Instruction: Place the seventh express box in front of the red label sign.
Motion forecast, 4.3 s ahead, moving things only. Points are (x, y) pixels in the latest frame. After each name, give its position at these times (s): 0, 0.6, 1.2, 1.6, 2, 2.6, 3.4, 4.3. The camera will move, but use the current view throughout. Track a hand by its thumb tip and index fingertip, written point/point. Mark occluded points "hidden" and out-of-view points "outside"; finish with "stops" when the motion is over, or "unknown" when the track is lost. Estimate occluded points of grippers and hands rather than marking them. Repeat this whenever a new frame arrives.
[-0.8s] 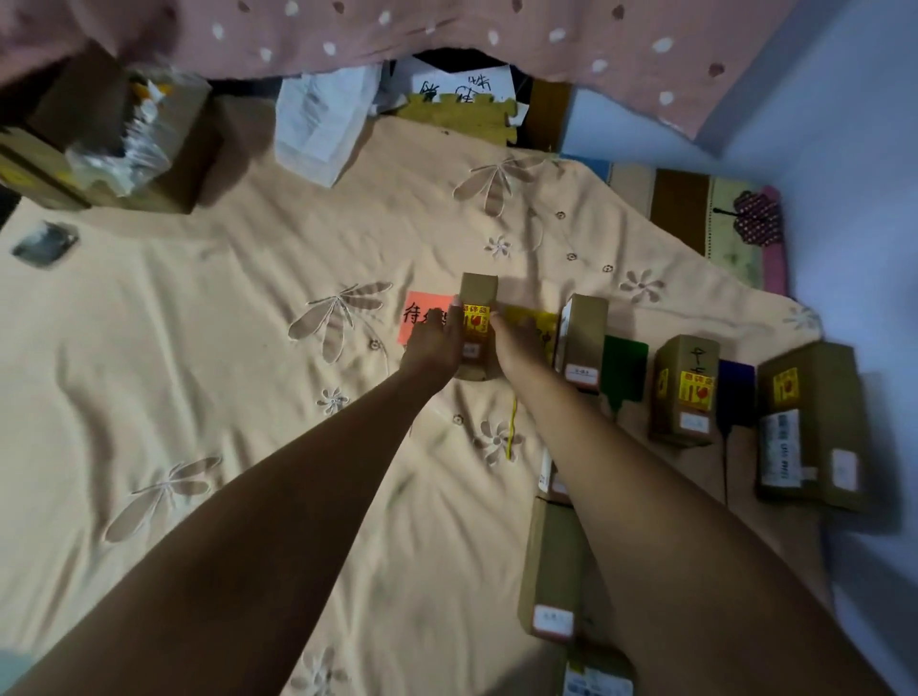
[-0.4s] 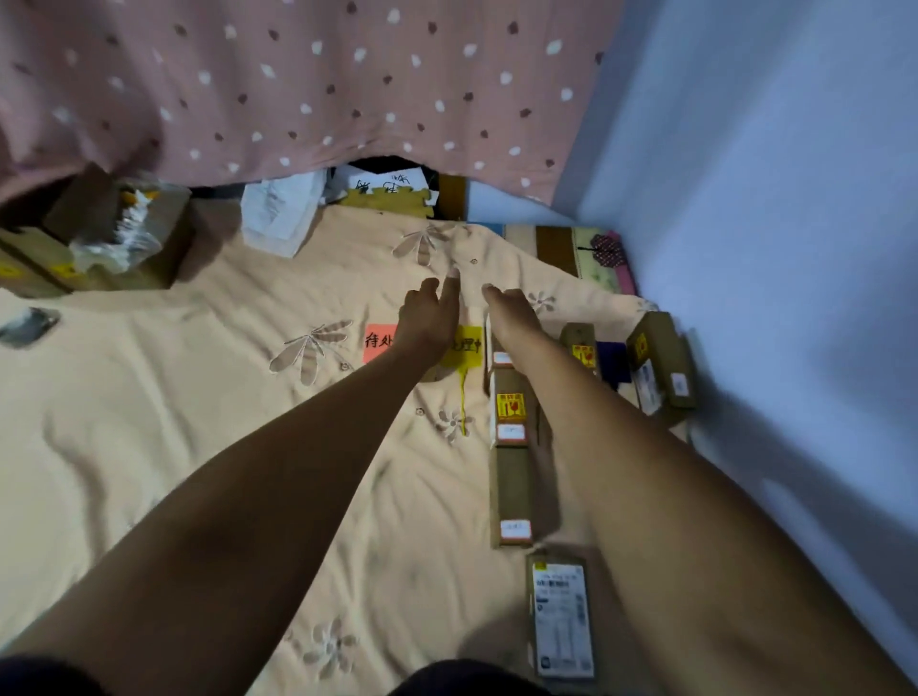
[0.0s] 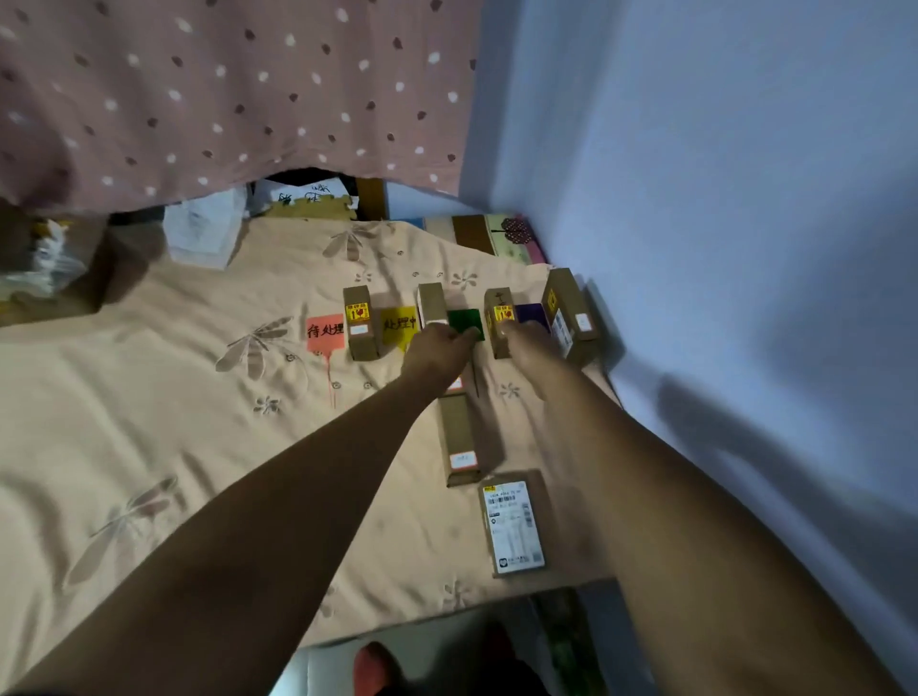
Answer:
small cardboard box with white shipping label and handwriting: (512, 525) (521, 540) (531, 177) outside outside outside (358, 198) (375, 399)
left hand: (474, 329)/(467, 357) (540, 535)/(513, 570) (578, 167)/(539, 168) outside outside outside (314, 170)/(319, 185) (358, 381)/(364, 376)
right hand: (505, 320)/(503, 335) (531, 521)/(538, 529) (591, 163)/(584, 174) outside outside outside (352, 181)/(338, 200) (378, 371)/(369, 382)

